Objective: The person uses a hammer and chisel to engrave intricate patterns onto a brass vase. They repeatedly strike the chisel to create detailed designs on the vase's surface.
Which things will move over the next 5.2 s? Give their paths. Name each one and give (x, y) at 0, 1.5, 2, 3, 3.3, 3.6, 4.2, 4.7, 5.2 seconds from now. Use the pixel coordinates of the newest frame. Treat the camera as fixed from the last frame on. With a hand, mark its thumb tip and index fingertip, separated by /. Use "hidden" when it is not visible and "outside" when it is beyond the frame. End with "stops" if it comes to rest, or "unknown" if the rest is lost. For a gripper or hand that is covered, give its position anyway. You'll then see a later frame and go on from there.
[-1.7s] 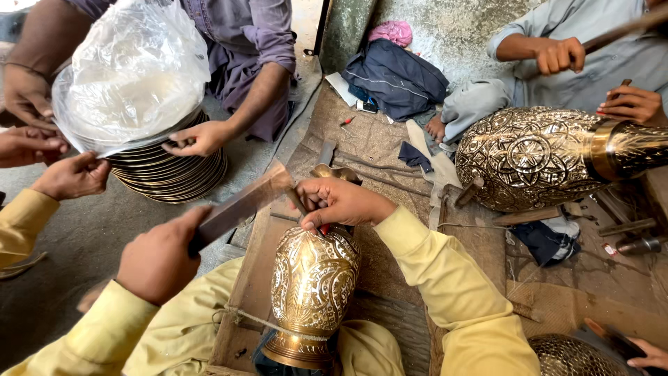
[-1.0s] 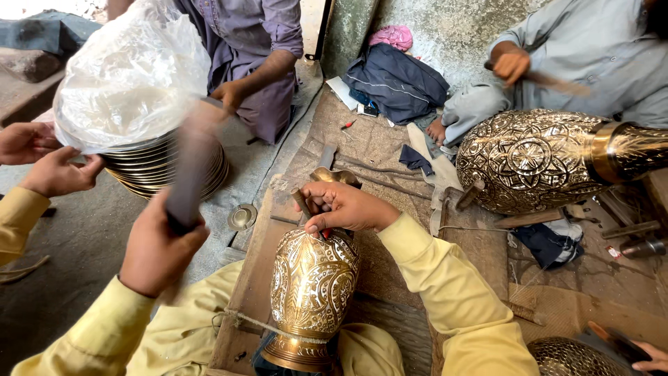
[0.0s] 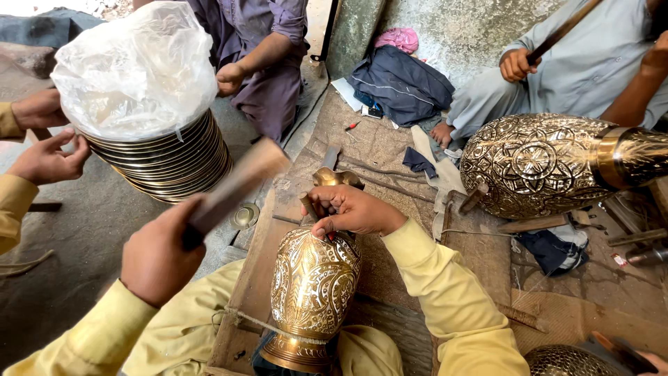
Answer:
flat dark wooden striking stick: (209, 214) (204, 341) (205, 353) (220, 348) (181, 321) (219, 206) (307, 138) (318, 140) (330, 129)
small metal chisel: (311, 210) (395, 270) (355, 314) (388, 237) (371, 213) (367, 211) (369, 210) (373, 211) (376, 214)
left hand: (206, 237)/(204, 204) (208, 371)/(200, 328) (285, 350)/(296, 328) (220, 364)/(224, 333) (188, 333)/(181, 290) (196, 228)/(225, 187) (321, 150)/(326, 151) (335, 160)/(334, 149) (347, 148)/(346, 141)
right hand: (315, 233)/(303, 218) (388, 269)/(393, 258) (346, 312)/(355, 301) (374, 241)/(389, 223) (357, 217)/(370, 201) (351, 217)/(367, 192) (353, 216)/(366, 206) (356, 214)/(370, 206) (357, 215)/(373, 208)

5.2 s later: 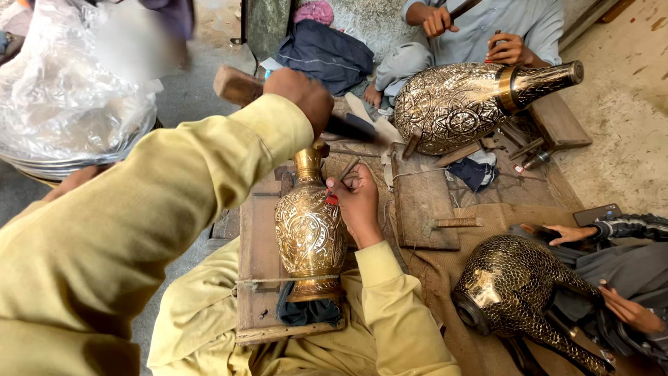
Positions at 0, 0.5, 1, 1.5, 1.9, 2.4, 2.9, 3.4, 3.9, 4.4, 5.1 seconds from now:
flat dark wooden striking stick: (297, 109) (308, 109) (325, 111) (340, 114) (317, 117) (325, 124) (321, 127) (318, 132) (320, 143) (310, 145) (287, 167)
small metal chisel: (343, 174) (346, 175) (348, 176) (348, 180) (349, 180) (350, 183) (351, 185) (351, 186) (350, 190) (349, 192) (343, 193)
left hand: (312, 122)/(308, 118) (321, 121)/(321, 114) (325, 142)/(330, 114) (338, 116)/(341, 111) (332, 123)/(326, 127) (335, 126)/(331, 128) (329, 135)/(326, 137) (333, 140)/(332, 134) (335, 147)/(332, 136) (331, 148)/(328, 136) (304, 169)/(310, 140)
right hand: (329, 179)/(339, 171) (331, 180)/(342, 172) (333, 181)/(343, 174) (332, 182)/(345, 176) (333, 181)/(345, 182) (333, 182)/(346, 183) (334, 184)/(347, 185) (335, 184)/(348, 187) (334, 188)/(347, 192) (332, 189)/(345, 193) (326, 190)/(340, 197)

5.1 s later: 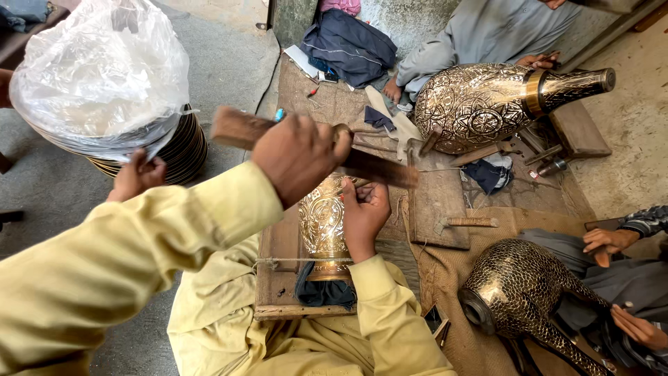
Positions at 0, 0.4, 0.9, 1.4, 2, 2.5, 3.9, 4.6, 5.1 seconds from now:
flat dark wooden striking stick: (315, 151) (257, 124) (299, 98) (347, 87) (360, 78) (368, 83) (366, 88) (371, 95) (359, 83)
small metal chisel: (360, 184) (382, 164) (364, 165) stops
left hand: (329, 156)/(337, 128) (249, 153)/(259, 104) (300, 99)/(309, 99) (357, 93)/(355, 96) (379, 103)/(378, 95) (392, 100)/(396, 86) (394, 99)/(388, 98) (390, 101)/(382, 98) (398, 97)/(389, 94)
right hand: (344, 180)/(357, 187) (371, 165)/(376, 158) (354, 164)/(364, 163) stops

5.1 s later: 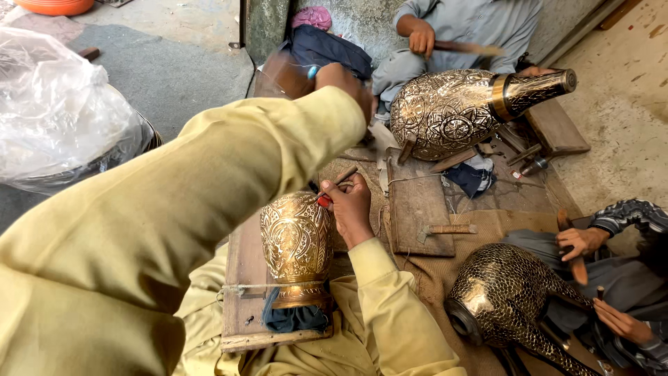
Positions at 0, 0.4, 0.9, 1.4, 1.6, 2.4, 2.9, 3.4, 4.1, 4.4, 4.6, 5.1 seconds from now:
flat dark wooden striking stick: (322, 100) (337, 106) (319, 100) (318, 95) (317, 99) (338, 99) (337, 108) (339, 121) (343, 126) (354, 117) (333, 120) (349, 121)
left hand: (362, 112)/(353, 109) (362, 105)/(353, 106) (362, 113)/(354, 113) (363, 111)/(350, 111) (358, 112)/(349, 112) (347, 99)/(345, 99) (359, 110)/(354, 108) (358, 119)/(354, 123) (349, 130)/(341, 133) (342, 118)/(358, 105) (339, 121)/(341, 117) (348, 128)/(345, 129)

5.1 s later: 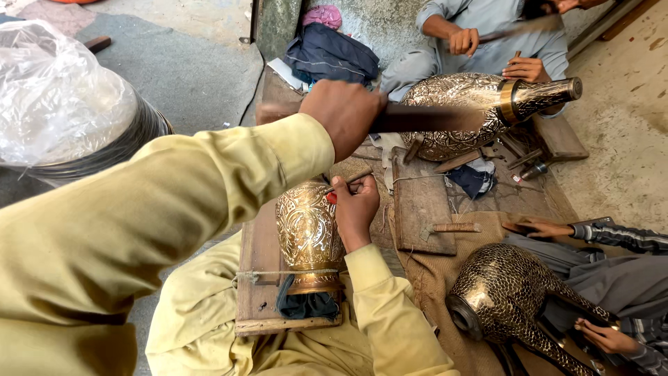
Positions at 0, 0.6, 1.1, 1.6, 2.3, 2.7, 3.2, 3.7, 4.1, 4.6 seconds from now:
flat dark wooden striking stick: (365, 117) (327, 121) (333, 124) (253, 178) hidden hidden (228, 318) (228, 318) (222, 318) (216, 319)
small metal chisel: (351, 180) (348, 181) (348, 180) (364, 192) (352, 255) (350, 259) (363, 252) (365, 250) (373, 242) (327, 153)
left hand: (363, 124)/(360, 125) (348, 115)/(349, 113) (338, 126)/(333, 130) (252, 176)/(270, 155) (283, 305)/(281, 274) (296, 296)/(317, 274) (294, 298)/(314, 273) (295, 298)/(318, 274) (247, 317)/(249, 291) (219, 334)/(212, 314)
right hand: (336, 177)/(346, 183) (333, 178)/(345, 187) (332, 179)/(344, 185) (350, 187)/(355, 192) (341, 251)/(346, 253) (356, 244)/(353, 251) (356, 250)/(355, 251) (360, 248)/(358, 250) (369, 237)/(367, 241) (319, 160)/(317, 149)

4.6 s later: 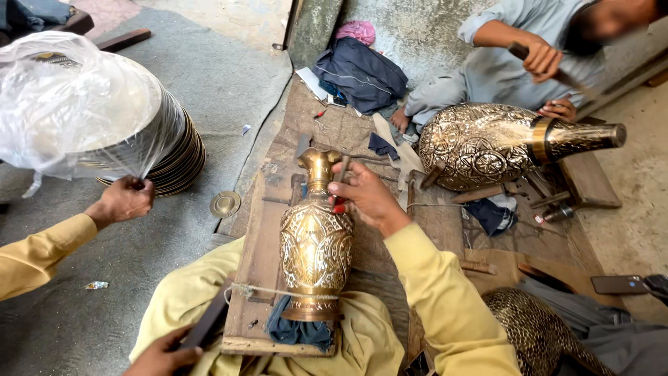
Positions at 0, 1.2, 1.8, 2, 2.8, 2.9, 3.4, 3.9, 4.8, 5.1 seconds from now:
flat dark wooden striking stick: (200, 334) (219, 159) (209, 169) (209, 173) (198, 187) (197, 171) (199, 160) (200, 162) (200, 172) (198, 168)
small metal chisel: (341, 178) (306, 171) stops
left hand: (202, 350)/(198, 325) (223, 185)/(219, 152) (201, 193)/(224, 169) (193, 197)/(213, 168) (195, 210)/(214, 175) (204, 195)/(198, 144) (209, 190)/(201, 143) (211, 190)/(209, 157) (206, 199)/(196, 157) (210, 197)/(200, 158)
right hand: (331, 184)/(332, 171) (300, 189)/(299, 175) (297, 193)/(296, 178) (298, 194)/(298, 180) (299, 193)/(296, 180) (299, 193)/(298, 181) (298, 194)/(296, 179) (301, 192)/(297, 179) stops

